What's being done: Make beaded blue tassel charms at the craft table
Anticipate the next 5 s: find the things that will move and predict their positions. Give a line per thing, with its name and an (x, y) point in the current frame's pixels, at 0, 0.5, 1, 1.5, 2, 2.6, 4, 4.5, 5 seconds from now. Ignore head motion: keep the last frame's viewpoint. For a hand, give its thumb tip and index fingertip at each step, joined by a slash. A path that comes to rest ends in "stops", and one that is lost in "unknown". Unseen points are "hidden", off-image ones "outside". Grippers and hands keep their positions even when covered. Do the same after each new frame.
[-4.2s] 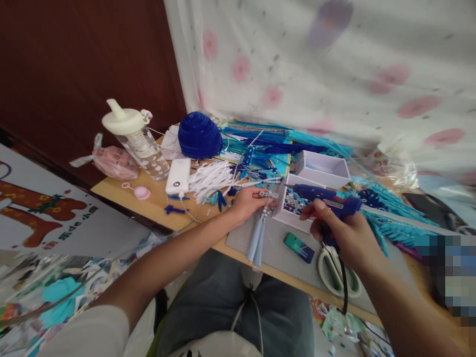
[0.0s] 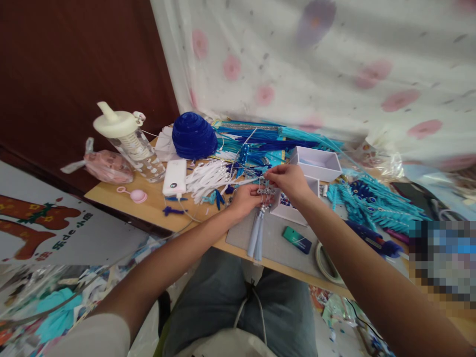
left hand: (274, 198)/(271, 191) (274, 199)/(271, 191) (267, 190)/(270, 188) (271, 194)/(271, 189) (270, 188)/(270, 190) (272, 190)/(272, 191) (265, 189)/(268, 184) stops
right hand: (265, 175)/(266, 177) (264, 174)/(265, 176) (263, 171)/(265, 173) (262, 170)/(266, 171) (262, 168)/(266, 168) (263, 169)/(266, 170) (265, 169)/(268, 169) (266, 169)/(269, 170) (268, 162)/(269, 163)

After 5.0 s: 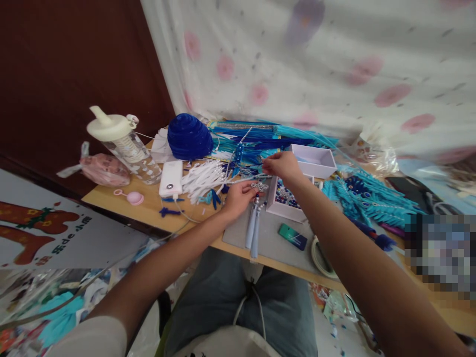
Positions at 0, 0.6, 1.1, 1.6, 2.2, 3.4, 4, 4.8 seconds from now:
right hand: (263, 161)/(263, 162) (269, 225)/(269, 225) (263, 214)/(261, 220) (269, 209)/(266, 212) (264, 167)/(268, 168) (265, 163)/(265, 163) (268, 159)/(272, 158) (271, 164)/(273, 161)

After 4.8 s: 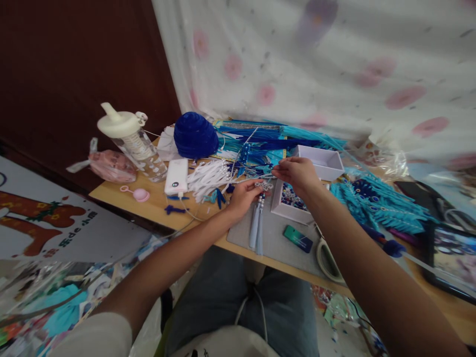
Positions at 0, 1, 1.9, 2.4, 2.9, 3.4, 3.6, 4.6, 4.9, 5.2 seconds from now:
right hand: (278, 164)/(281, 161) (282, 162)/(283, 160) (273, 164)/(274, 162) (276, 179)/(270, 177) (268, 180)/(265, 181) stops

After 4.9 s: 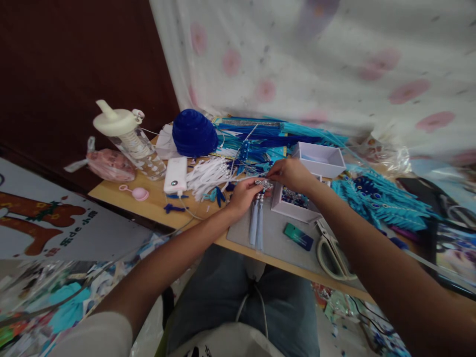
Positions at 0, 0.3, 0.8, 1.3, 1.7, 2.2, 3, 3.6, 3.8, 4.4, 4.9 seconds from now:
left hand: (265, 186)/(269, 181) (266, 186)/(269, 181) (266, 186)/(269, 180) (269, 185)/(272, 180) (267, 186)/(271, 180) (267, 186)/(269, 183) (260, 188)/(264, 187) (261, 191)/(264, 190) (260, 191)/(265, 189) (260, 191)/(268, 189) (268, 188)/(270, 189)
right hand: (271, 177)/(266, 179) (271, 176)/(266, 177) (272, 174)/(268, 175) (273, 173)/(269, 174) (273, 175)/(266, 175) (277, 172)/(270, 170) (270, 184)/(263, 182) (265, 185)/(264, 186) (265, 185)/(265, 187) (266, 186)/(268, 188) (267, 186)/(269, 188)

